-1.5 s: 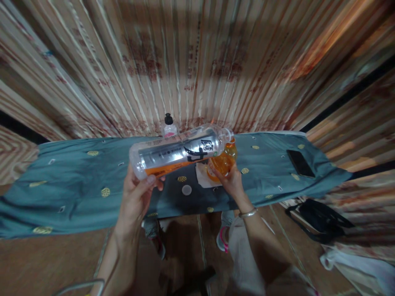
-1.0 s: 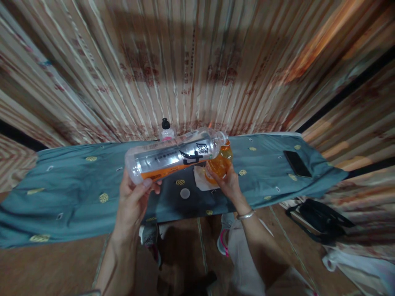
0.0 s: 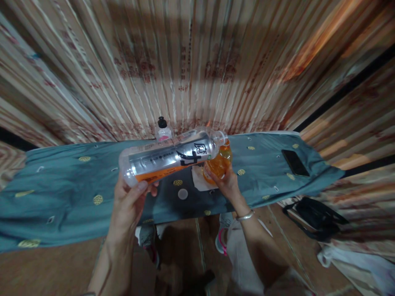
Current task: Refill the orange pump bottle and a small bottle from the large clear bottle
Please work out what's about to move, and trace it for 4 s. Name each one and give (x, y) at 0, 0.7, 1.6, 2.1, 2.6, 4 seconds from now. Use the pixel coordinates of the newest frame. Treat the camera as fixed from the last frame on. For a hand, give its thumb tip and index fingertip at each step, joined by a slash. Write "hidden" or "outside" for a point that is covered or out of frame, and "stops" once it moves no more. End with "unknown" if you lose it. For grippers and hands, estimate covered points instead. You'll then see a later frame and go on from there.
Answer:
left hand: (149, 180)/(146, 172) (149, 180)/(145, 171) (151, 179)/(145, 166) (150, 179)/(143, 163) (151, 178)/(141, 157) (155, 177)/(150, 167)

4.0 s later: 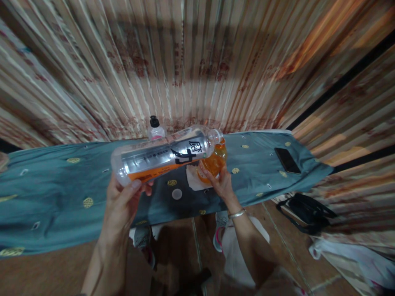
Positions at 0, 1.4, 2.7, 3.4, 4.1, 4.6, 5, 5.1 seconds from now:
left hand: (144, 179)/(140, 169) (144, 178)/(139, 163) (144, 179)/(137, 159) (144, 180)/(139, 164) (145, 179)/(139, 161) (145, 180)/(138, 162) (144, 179)/(135, 156) (144, 180)/(136, 158)

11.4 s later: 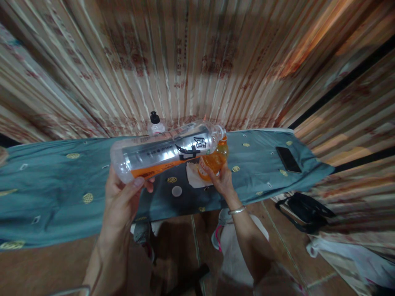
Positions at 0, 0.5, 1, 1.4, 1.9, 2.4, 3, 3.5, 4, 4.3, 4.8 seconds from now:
left hand: (145, 177)/(140, 168) (145, 178)/(142, 169) (146, 177)/(142, 167) (146, 177)/(141, 167) (145, 176)/(139, 165) (145, 175)/(138, 158) (145, 175)/(137, 159) (145, 176)/(136, 159) (146, 176)/(137, 156) (145, 177)/(137, 157) (146, 176)/(142, 166)

